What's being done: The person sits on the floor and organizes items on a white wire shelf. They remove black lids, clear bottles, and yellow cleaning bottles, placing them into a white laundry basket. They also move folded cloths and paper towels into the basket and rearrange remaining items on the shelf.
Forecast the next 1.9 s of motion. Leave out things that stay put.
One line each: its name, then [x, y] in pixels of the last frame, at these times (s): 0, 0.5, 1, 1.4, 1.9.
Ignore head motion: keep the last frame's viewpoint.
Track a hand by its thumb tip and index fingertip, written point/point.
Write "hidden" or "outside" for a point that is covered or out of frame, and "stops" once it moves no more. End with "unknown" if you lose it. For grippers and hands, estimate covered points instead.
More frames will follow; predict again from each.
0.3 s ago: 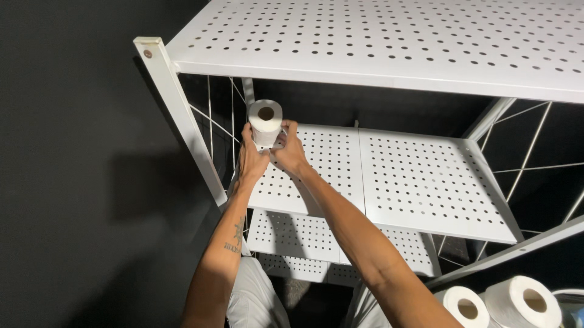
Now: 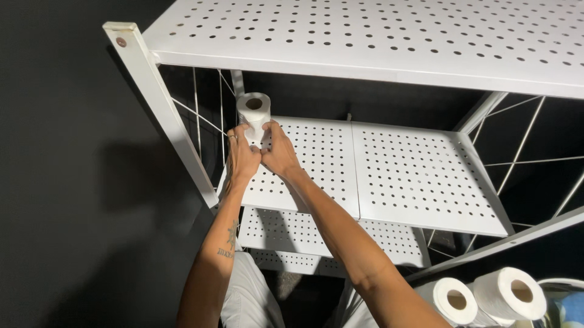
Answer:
left hand: [257, 149]/[250, 127] [254, 147]/[256, 132] [276, 153]/[275, 148] [325, 244]/[333, 247] [463, 291]/[473, 261]
right hand: [264, 154]/[263, 129] [258, 150]/[255, 125] [279, 180]/[277, 168] [362, 270]/[356, 258] [493, 315]/[534, 312]

